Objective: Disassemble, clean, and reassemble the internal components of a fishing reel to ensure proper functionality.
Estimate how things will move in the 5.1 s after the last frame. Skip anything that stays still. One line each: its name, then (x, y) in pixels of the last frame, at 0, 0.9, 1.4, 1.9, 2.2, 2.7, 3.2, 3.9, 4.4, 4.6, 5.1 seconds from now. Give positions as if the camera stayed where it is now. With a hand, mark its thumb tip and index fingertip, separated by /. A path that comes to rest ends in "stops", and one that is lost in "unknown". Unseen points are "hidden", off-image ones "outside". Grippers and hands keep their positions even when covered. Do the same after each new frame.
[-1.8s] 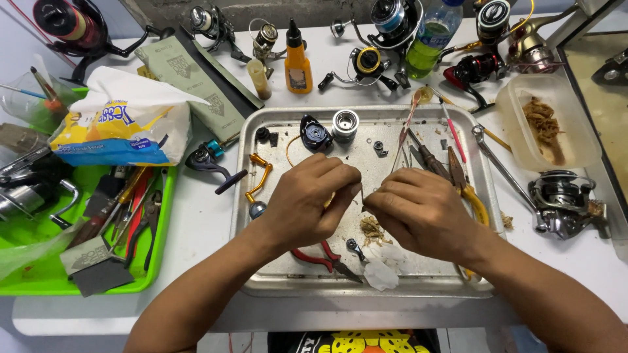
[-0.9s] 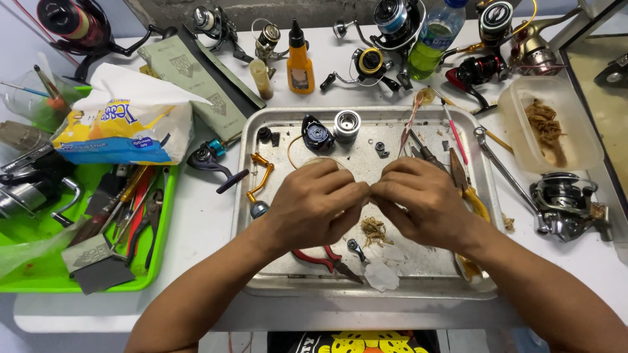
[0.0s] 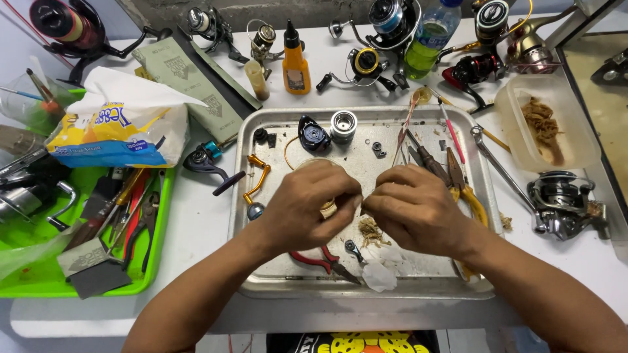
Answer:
small dark sandpaper strip: (363, 211) (368, 210) (375, 206) (375, 202) (368, 216) (373, 205) (374, 204) (374, 202) (370, 216) (373, 201) (372, 210)
left hand: (360, 202)/(361, 198) (356, 183)/(360, 180) (363, 204)/(366, 206) (367, 213)/(367, 213) (358, 187)/(359, 184) (363, 211)/(362, 209) (369, 217)/(369, 218) (367, 211)/(369, 214) (359, 188)/(359, 185) (367, 211)/(367, 213) (359, 193)/(357, 193)
right hand: (370, 205)/(368, 210) (373, 203)/(371, 209) (380, 199)/(379, 204) (379, 194)/(377, 201) (371, 205)/(369, 214) (378, 197)/(376, 204) (372, 192)/(372, 201) (374, 194)/(371, 200) (371, 206)/(369, 214) (374, 194)/(371, 199) (374, 203)/(372, 210)

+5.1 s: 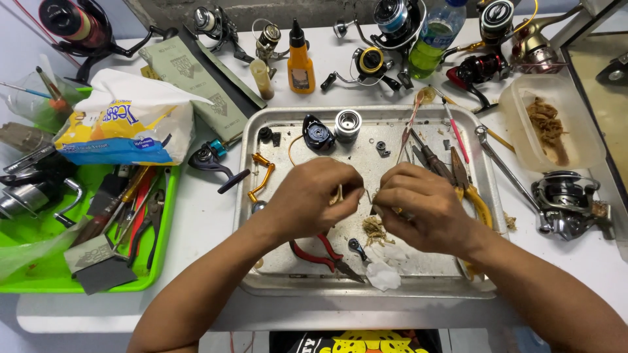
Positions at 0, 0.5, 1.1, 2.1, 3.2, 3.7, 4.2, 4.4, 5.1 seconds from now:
thin bent metal wire: (369, 196) (375, 198) (377, 192) (383, 193) (378, 203) (380, 206) (381, 202) (381, 202) (376, 205)
small dark sandpaper strip: (375, 210) (378, 197) (383, 193) (392, 186) (382, 204) (390, 207) (392, 198) (390, 196) (379, 206)
left hand: (363, 192)/(361, 192) (372, 204)/(371, 203) (372, 192)/(371, 200) (373, 202)/(366, 209) (374, 208)/(369, 208) (369, 211)/(366, 212) (371, 209)/(365, 211) (371, 210)/(363, 213) (370, 205)/(369, 206)
right hand: (377, 203)/(376, 209) (379, 191)/(378, 195) (385, 194)/(389, 195) (398, 189)/(393, 176) (384, 205)/(382, 196) (398, 209)/(391, 204) (397, 195)/(384, 188) (397, 193)/(384, 184) (381, 206)/(375, 200)

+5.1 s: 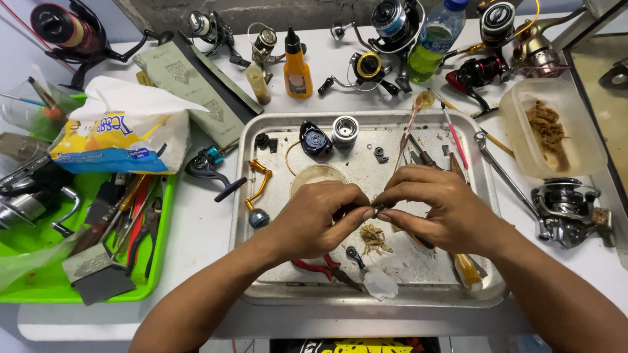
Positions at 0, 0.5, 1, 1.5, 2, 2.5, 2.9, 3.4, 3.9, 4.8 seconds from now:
thin bent metal wire: (376, 211) (375, 207) (372, 217) (379, 228) (374, 220) (377, 222) (375, 216) (363, 193) (369, 198) (376, 214)
small dark sandpaper strip: (379, 211) (378, 206) (375, 225) (380, 233) (378, 235) (374, 234) (372, 227) (383, 195) (375, 200) (377, 222)
left hand: (369, 211)/(368, 211) (369, 210)/(367, 212) (364, 213)/(358, 215) (366, 224)/(362, 226) (365, 219)/(363, 219) (366, 219)/(363, 220) (367, 216)/(370, 214) (351, 194)/(353, 195) (366, 202)/(364, 206) (369, 209)/(370, 208)
right hand: (381, 212)/(375, 205) (380, 205)/(380, 199) (381, 217)/(382, 220) (383, 227)/(387, 238) (381, 222)/(380, 228) (381, 222)/(384, 230) (380, 220)/(381, 226) (398, 189)/(394, 193) (383, 203)/(383, 200) (382, 219)/(384, 226)

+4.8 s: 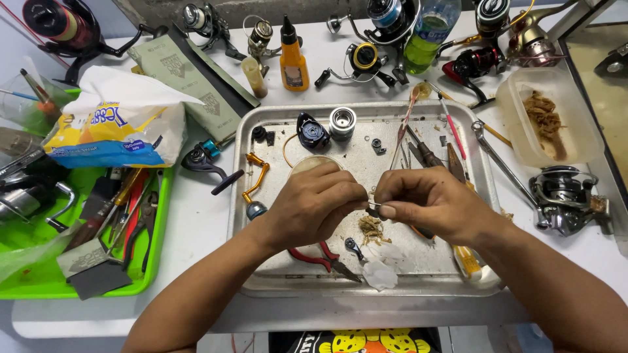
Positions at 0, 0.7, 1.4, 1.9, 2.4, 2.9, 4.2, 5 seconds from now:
thin bent metal wire: (374, 204) hidden hidden hidden (362, 197) (362, 200) hidden hidden
left hand: (367, 198)/(368, 197) (373, 193)/(362, 195) (370, 192)/(362, 193) (366, 186)/(360, 185) (361, 187)/(357, 188) (361, 186)/(357, 187) (366, 201)/(368, 202) (365, 196)/(368, 196)
right hand: (380, 209)/(382, 215) (367, 192)/(372, 190) (360, 206)/(367, 204) (358, 203)/(364, 204) (360, 214)/(365, 212) (364, 216)/(367, 214) (367, 198)/(368, 198) (368, 199)/(366, 200)

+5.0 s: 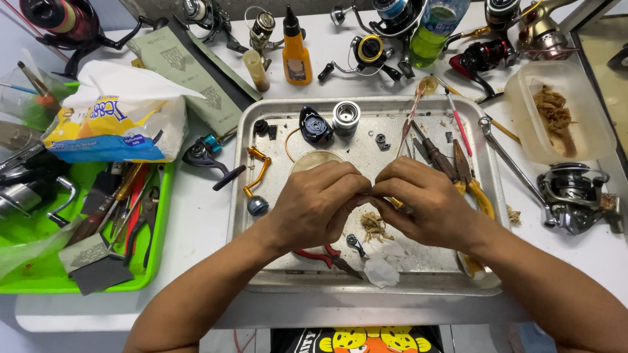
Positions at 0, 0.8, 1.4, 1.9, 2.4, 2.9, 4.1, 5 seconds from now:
thin bent metal wire: hidden (373, 185) hidden hidden hidden (371, 189) (372, 190) (386, 200)
small dark sandpaper strip: hidden (380, 180) (379, 189) (380, 186) (382, 185) (380, 189) (383, 198) (379, 191)
left hand: (369, 190)/(372, 191) (368, 190)/(374, 170) (370, 191)/(380, 161) (375, 190)/(382, 178) (371, 194)/(376, 183) (369, 194)/(370, 182) (377, 198)/(371, 170) (389, 214)/(380, 213)
right hand: (371, 194)/(369, 195) (398, 174)/(389, 174) (380, 185)/(374, 185) (387, 184)/(373, 185) (380, 197)/(374, 195) (392, 183)/(379, 188) (391, 193)/(381, 195) (387, 187)/(390, 189)

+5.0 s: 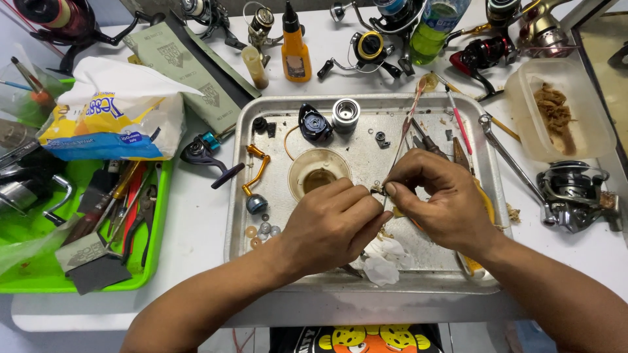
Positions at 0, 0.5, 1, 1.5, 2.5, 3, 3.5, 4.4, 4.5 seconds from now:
thin bent metal wire: (385, 199) (377, 191) (382, 198) (381, 193) (369, 190) (375, 193) (381, 196) (384, 199) (386, 201)
small dark sandpaper strip: (378, 190) (373, 202) (377, 190) (375, 183) (364, 200) (375, 199) (374, 185) (376, 194) (381, 193)
left hand: (388, 213)/(378, 213) (366, 185)/(365, 185) (382, 211)/(378, 211) (379, 202)/(379, 201) (364, 176)/(365, 177) (372, 191)/(374, 197) (373, 206)/(370, 211) (376, 212)/(380, 215) (377, 214)/(375, 217)
right hand: (386, 186)/(389, 188) (382, 193)/(383, 196) (383, 182)/(388, 186) (386, 177)/(387, 180) (378, 200)/(378, 199) (379, 198)/(372, 197) (387, 182)/(387, 184) (386, 185)/(383, 191) (386, 188)/(385, 193)

